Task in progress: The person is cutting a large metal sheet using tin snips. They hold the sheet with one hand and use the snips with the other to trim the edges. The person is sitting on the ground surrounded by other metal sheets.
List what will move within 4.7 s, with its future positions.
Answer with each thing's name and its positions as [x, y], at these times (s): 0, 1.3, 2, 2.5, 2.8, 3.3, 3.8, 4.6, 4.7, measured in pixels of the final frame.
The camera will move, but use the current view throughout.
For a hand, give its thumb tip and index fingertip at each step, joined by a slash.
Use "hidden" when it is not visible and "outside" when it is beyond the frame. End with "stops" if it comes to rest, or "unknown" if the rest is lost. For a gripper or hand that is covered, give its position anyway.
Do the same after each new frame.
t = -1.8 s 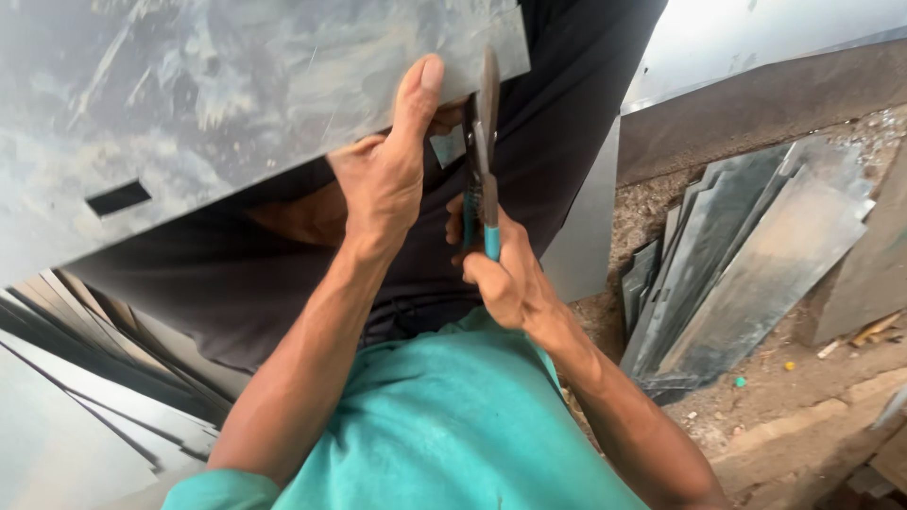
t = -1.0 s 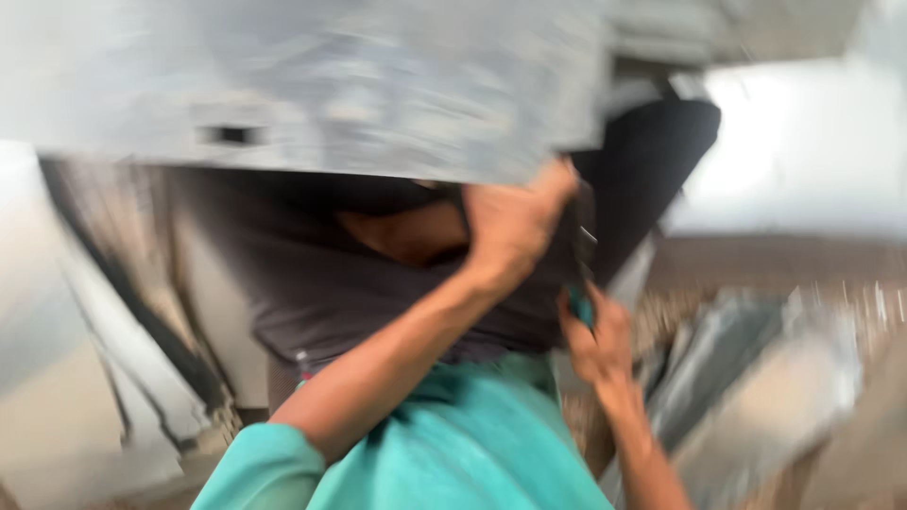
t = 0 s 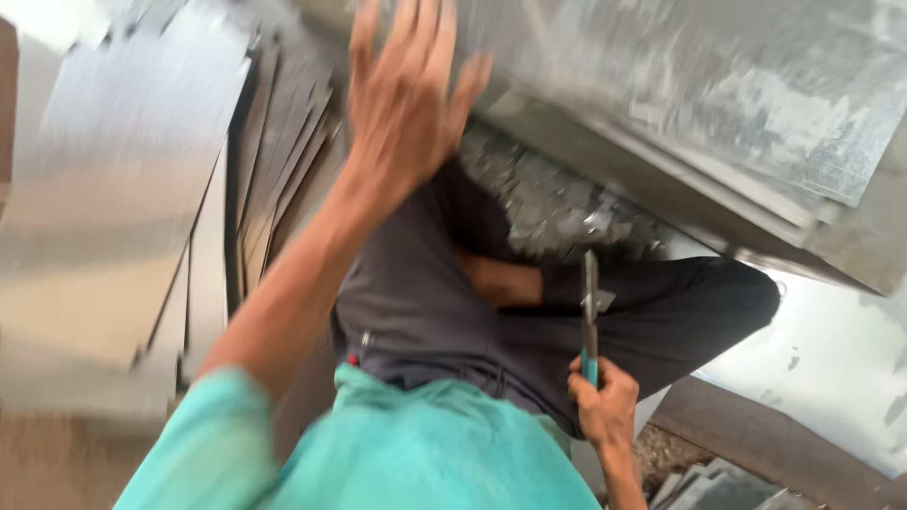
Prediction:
tin snips with teal handles: [590, 323] [523, 296] [528, 269] [601, 337] [598, 338] [599, 326] [602, 333] [525, 289] [527, 287]
large galvanized metal sheet: hidden [635, 171] [624, 182] [495, 185] [474, 199] [465, 198] [455, 178] [640, 216] [642, 215]
right hand: [574, 373]/[573, 366] [514, 368]/[499, 324] [522, 337]/[511, 329] [571, 398]/[562, 356] [560, 407]/[554, 361] [558, 378]/[551, 369] [584, 392]/[580, 382] [514, 371]/[502, 327] [515, 370]/[504, 329]

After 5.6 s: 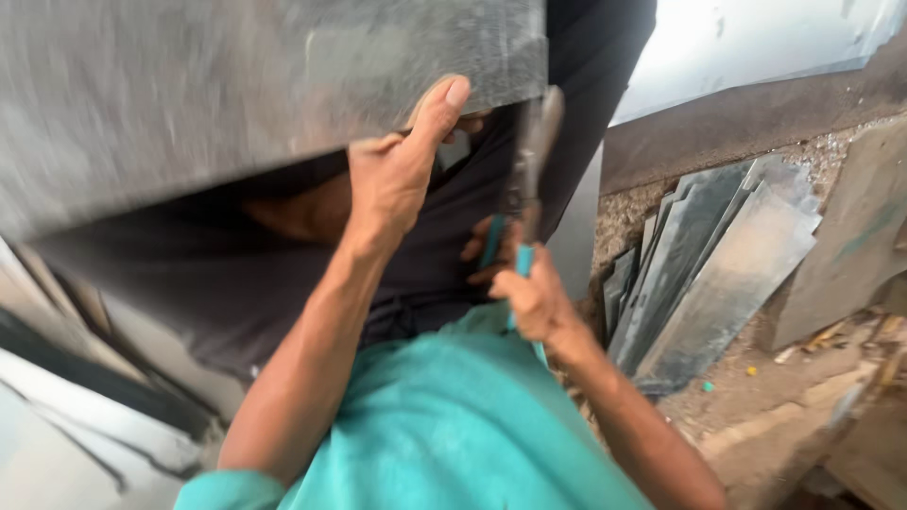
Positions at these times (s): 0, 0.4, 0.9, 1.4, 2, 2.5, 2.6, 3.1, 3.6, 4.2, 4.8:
tin snips with teal handles: [526, 184] [486, 156] [507, 169] [504, 165] [342, 177] [352, 163] [351, 162] [487, 174] [476, 147] [473, 172] [350, 173]
large galvanized metal sheet: [255, 85] [235, 76] [180, 60] [153, 94] outside outside outside [226, 103] [219, 117] [154, 113] [331, 13]
left hand: [450, 90]/[449, 80] [458, 86]/[454, 64] [457, 32]/[455, 24] outside [171, 166]/[176, 140] [30, 46]/[93, 103] [46, 17]/[117, 97] [425, 81]/[423, 56] [421, 91]/[425, 74] [161, 155]/[170, 160] [224, 164]/[229, 151]
right hand: [499, 277]/[479, 233] [478, 253]/[458, 215] [522, 233]/[520, 222] [500, 237]/[496, 237] [390, 278]/[354, 231] [396, 250]/[396, 249] [399, 245]/[399, 242] [485, 273]/[460, 227] [473, 239]/[467, 234] [499, 239]/[494, 234] [398, 282]/[363, 234]

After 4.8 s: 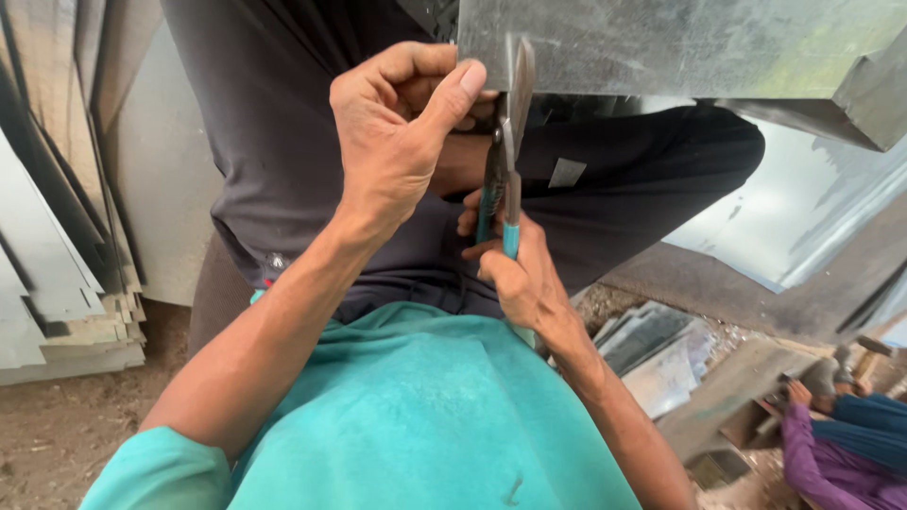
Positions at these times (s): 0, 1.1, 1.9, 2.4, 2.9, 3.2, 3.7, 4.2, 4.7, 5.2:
tin snips with teal handles: [507, 153] [592, 209] [577, 225] [572, 202] [555, 193] [559, 188] [482, 149] [486, 144] [559, 227] [586, 232]
large galvanized metal sheet: [666, 48] [505, 61] outside outside hidden hidden hidden hidden hidden hidden
large galvanized metal sheet: hidden hidden hidden outside outside outside outside outside [487, 17] [496, 57]
left hand: [465, 80]/[466, 72] [661, 138]/[658, 111] [656, 137]/[635, 107] outside outside outside [417, 60]/[423, 38] [420, 30]/[427, 24] [539, 44]/[504, 100] [636, 169]/[632, 150]
right hand: [490, 263]/[470, 206] [542, 285]/[535, 234] [555, 271]/[552, 264] [545, 257]/[540, 250] [543, 253]/[538, 244] [528, 253]/[519, 247] [478, 259]/[451, 198] [487, 238]/[476, 227] [539, 297]/[528, 248] [540, 299]/[536, 248]

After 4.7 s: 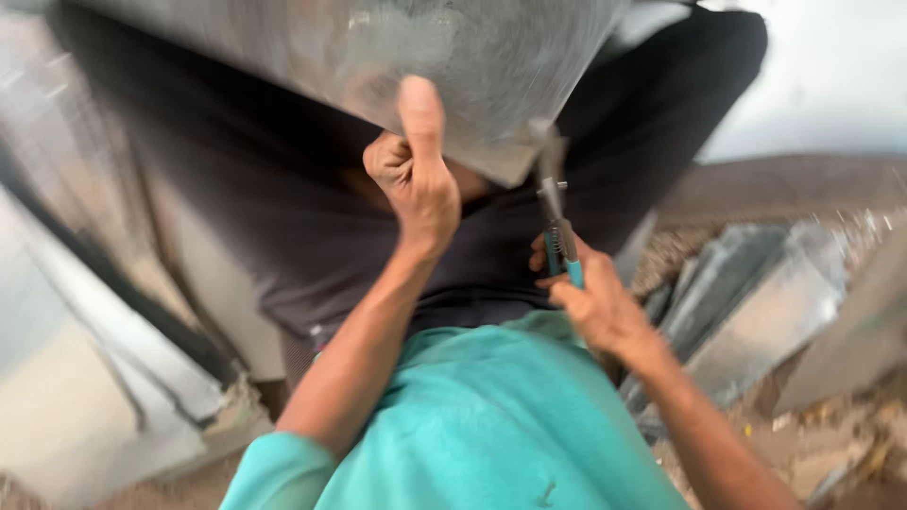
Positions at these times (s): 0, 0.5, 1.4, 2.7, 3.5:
tin snips with teal handles: [554, 210] [587, 202] [569, 204] [520, 168] [592, 182]
large galvanized metal sheet: [383, 64] [411, 91] [356, 52] [596, 47] [401, 84]
left hand: [428, 71]/[428, 130] [600, 129]/[595, 106] [528, 125]/[511, 104] [438, 7]/[439, 71] [585, 121]/[581, 96]
right hand: [554, 287]/[534, 240] [558, 288]/[542, 237] [580, 257]/[580, 244] [528, 250]/[520, 246] [567, 274]/[550, 225]

